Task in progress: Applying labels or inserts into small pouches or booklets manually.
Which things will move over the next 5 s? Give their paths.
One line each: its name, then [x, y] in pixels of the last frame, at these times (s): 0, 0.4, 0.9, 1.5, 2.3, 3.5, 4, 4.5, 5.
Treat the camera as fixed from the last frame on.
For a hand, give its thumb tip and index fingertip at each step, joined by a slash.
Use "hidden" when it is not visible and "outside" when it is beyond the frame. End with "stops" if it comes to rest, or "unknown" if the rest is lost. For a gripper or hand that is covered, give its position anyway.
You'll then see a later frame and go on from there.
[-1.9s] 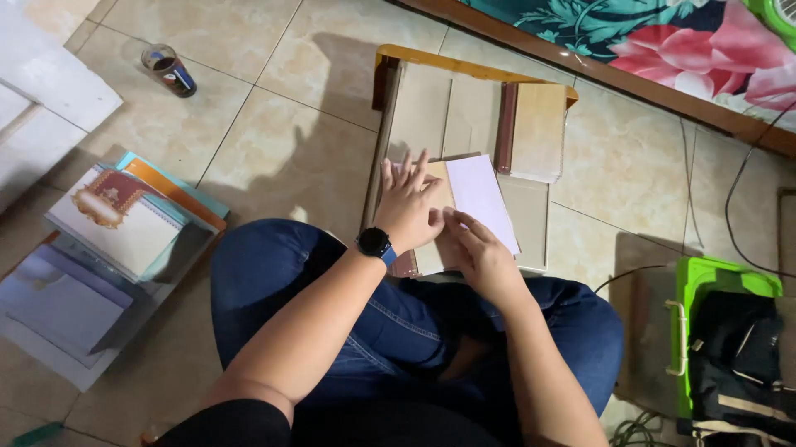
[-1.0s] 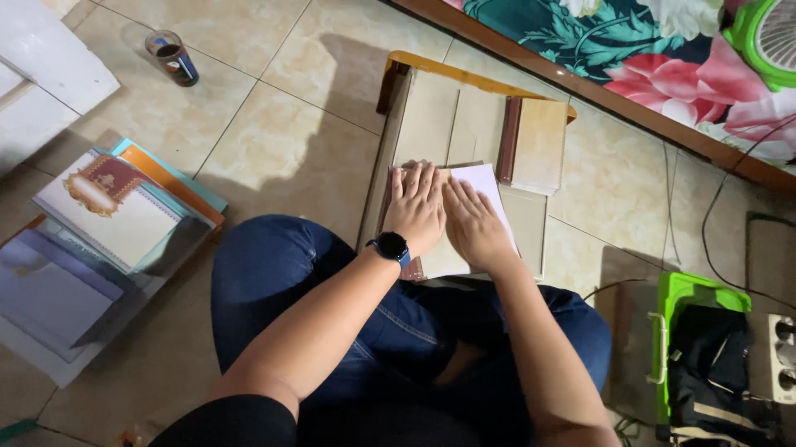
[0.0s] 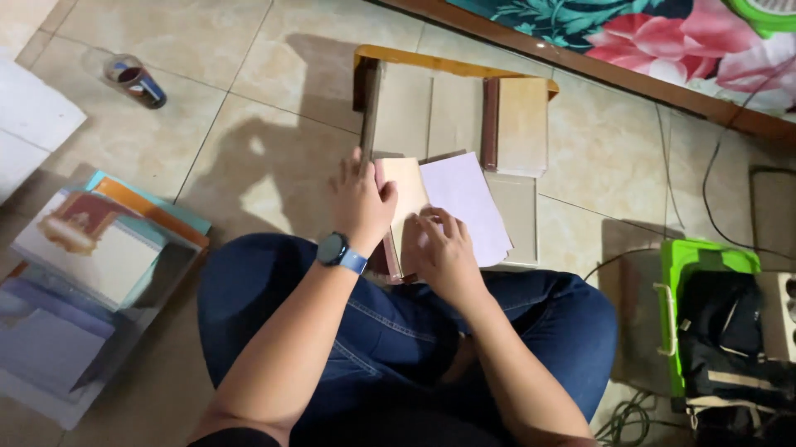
stack of folded tan cards with maroon edges: [516, 125] [516, 125] [516, 125] [517, 130] [495, 140] [465, 196] [458, 194] [455, 196] [448, 198]
tan card with maroon edge and white inside: [400, 216] [421, 192] [522, 127] [518, 127] hidden hidden hidden hidden hidden
left hand: [393, 185]/[372, 168] [408, 159]/[396, 167] [507, 182]/[495, 138] [507, 174]/[495, 139] [475, 146]/[417, 65] [419, 200]/[413, 178] [422, 201]/[413, 179] [439, 198]/[433, 182] [436, 197]/[439, 182]
right hand: [414, 256]/[416, 218] [454, 232]/[452, 196] [552, 152]/[553, 130] [541, 142]/[560, 138] [546, 185]/[543, 154] [492, 213]/[513, 183] [484, 212]/[492, 187] [491, 205]/[493, 192] [444, 204]/[443, 183]

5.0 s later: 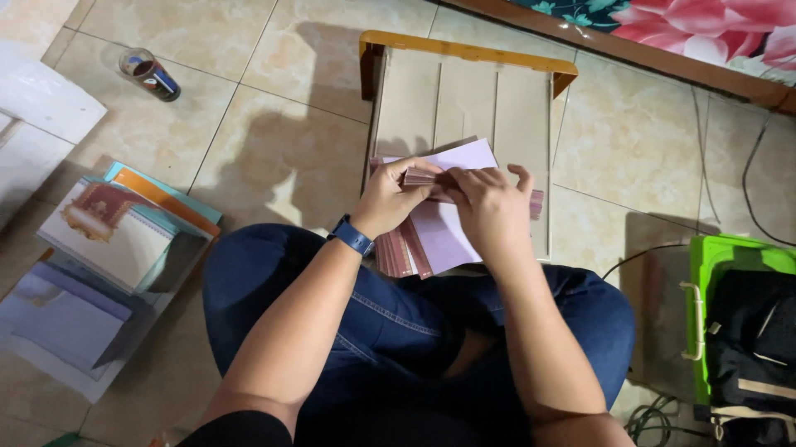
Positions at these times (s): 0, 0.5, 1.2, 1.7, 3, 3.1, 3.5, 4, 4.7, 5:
stack of folded tan cards with maroon edges: [454, 189] [463, 191] [476, 183] [470, 194] [533, 113] [528, 112] stops
tan card with maroon edge and white inside: [442, 214] [442, 214] [442, 214] [442, 214] [442, 214] [442, 214] [442, 214] [449, 201] [425, 211] [424, 209]
left hand: [440, 187]/[444, 172] [442, 187]/[443, 174] [434, 188]/[427, 172] [430, 188]/[428, 164] [449, 197]/[442, 161] [449, 198]/[442, 160] [451, 198]/[444, 159] [464, 214]/[442, 162] [429, 174]/[427, 129] [432, 184]/[430, 148]
right hand: [450, 195]/[449, 173] [496, 203]/[498, 190] [500, 197]/[511, 183] [512, 203]/[516, 187] [555, 129]/[558, 124] [554, 125]/[548, 133] [564, 127]/[584, 117] [502, 212]/[509, 183] [454, 250]/[442, 216] [464, 226]/[439, 188]

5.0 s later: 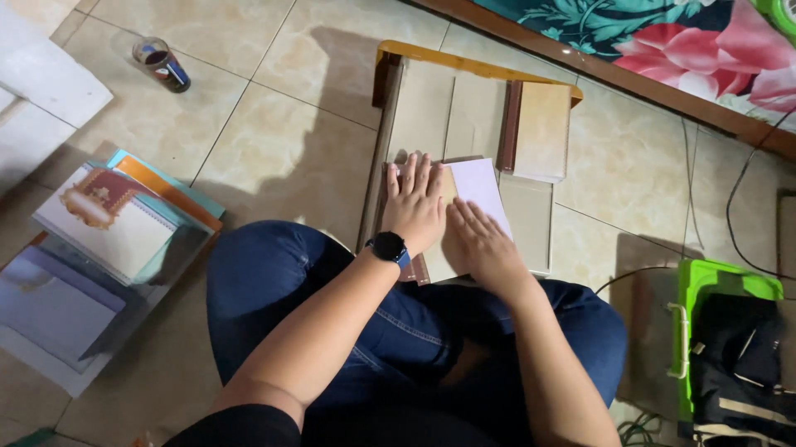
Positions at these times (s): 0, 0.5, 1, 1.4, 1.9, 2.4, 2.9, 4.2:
tan card with maroon edge and white inside: [432, 223] [429, 222] [445, 235] [431, 222] [469, 208] [558, 127] [540, 132] [539, 128]
tan card with maroon edge and white inside: [476, 196] [476, 196] [476, 196] [476, 196] [476, 196] [476, 196] [476, 196] [462, 216]
left hand: [441, 199]/[441, 164] [438, 198]/[435, 163] [464, 263]/[467, 213] [446, 207]/[439, 196] [454, 187]/[456, 177] [467, 196]/[475, 186] [470, 211]/[477, 204] [481, 242]/[464, 190]
right hand: [470, 243]/[449, 204] [468, 241]/[451, 203] [502, 232]/[486, 205] [512, 234]/[498, 211] [500, 234]/[537, 192] [558, 169]/[568, 180] [553, 165]/[586, 141] [504, 227]/[524, 213]

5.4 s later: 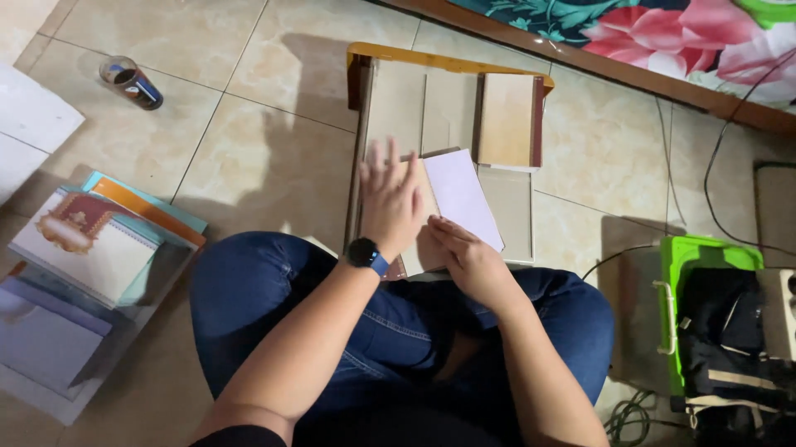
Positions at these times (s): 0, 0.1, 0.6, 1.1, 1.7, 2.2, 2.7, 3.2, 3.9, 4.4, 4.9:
tan card with maroon edge and white inside: [410, 217] [404, 216] [409, 218] [415, 225] [441, 206] [474, 180] [524, 128] [516, 132] [511, 133] [512, 124] [512, 124]
left hand: [421, 189]/[417, 153] [416, 195]/[408, 159] [406, 196]/[404, 162] [433, 261]/[431, 201] [426, 175]/[421, 170] [438, 194]/[415, 140] [521, 186]/[500, 120] [504, 180]/[501, 139] [505, 179]/[498, 147] [514, 144]/[506, 121] [457, 240]/[447, 194]
right hand: [446, 252]/[428, 231] [441, 243]/[430, 226] [428, 202]/[413, 172] [461, 227]/[461, 199] [477, 218]/[477, 192] [493, 207]/[507, 176] [540, 149]/[560, 124] [532, 159]/[555, 127] [522, 164]/[545, 127] [537, 175]/[546, 154] [477, 237]/[494, 211]

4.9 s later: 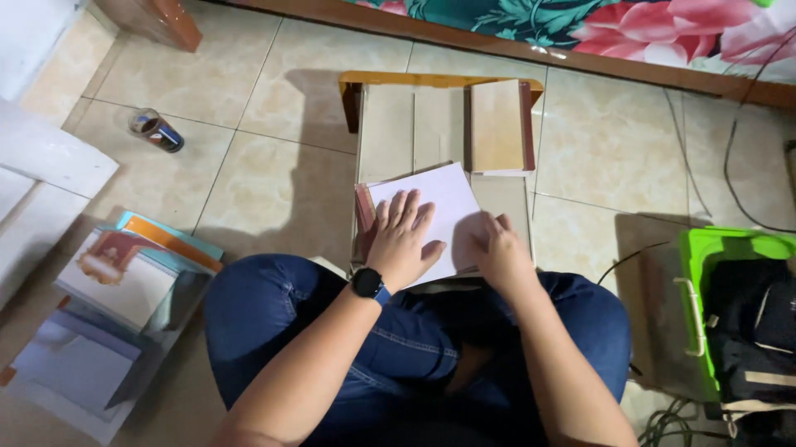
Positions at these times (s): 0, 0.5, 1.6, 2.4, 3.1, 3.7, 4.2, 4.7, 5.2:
tan card with maroon edge and white inside: [427, 223] [418, 222] [377, 231] [386, 243] [463, 167] [504, 132] stops
left hand: [444, 246]/[432, 203] [430, 231]/[425, 206] [384, 208]/[375, 177] [413, 261]/[412, 213] [437, 158]/[436, 149] [500, 187]/[470, 143] [496, 188]/[476, 151] stops
right hand: [467, 243]/[482, 216] [470, 234]/[442, 221] [399, 215]/[386, 184] [490, 225]/[483, 204] [481, 218]/[486, 219] [521, 171]/[528, 163] [499, 196]/[524, 152] [508, 186]/[525, 160] [516, 188]/[530, 159]

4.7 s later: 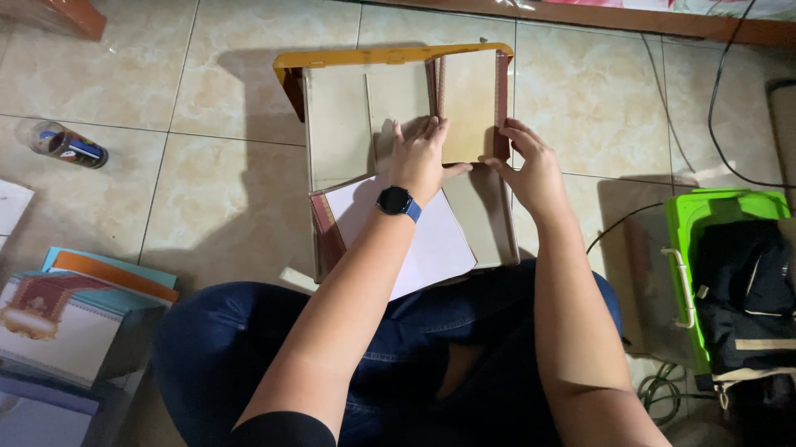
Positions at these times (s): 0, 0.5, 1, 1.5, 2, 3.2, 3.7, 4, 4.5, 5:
tan card with maroon edge and white inside: [474, 107] [470, 107] [471, 108] [474, 106] [473, 101] [465, 91] stops
tan card with maroon edge and white inside: [400, 238] [400, 238] [400, 238] [400, 238] [400, 238] [393, 213] [391, 220] [386, 218] [358, 232] [366, 225]
left hand: [469, 167]/[445, 122] [474, 170]/[449, 127] [467, 167]/[448, 134] [465, 163]/[446, 136] [476, 160]/[443, 113] [396, 230]/[379, 187] [383, 217]/[377, 193] [378, 218]/[375, 195] [315, 192]/[309, 161] [349, 204]/[346, 168]
right hand: [483, 163]/[500, 130] [492, 163]/[506, 128] [491, 166]/[504, 132] [489, 165]/[501, 131] [488, 166]/[506, 121] [421, 236]/[442, 178] [414, 249]/[432, 184] [408, 240]/[417, 186] [380, 264]/[372, 240] [388, 230]/[363, 200]

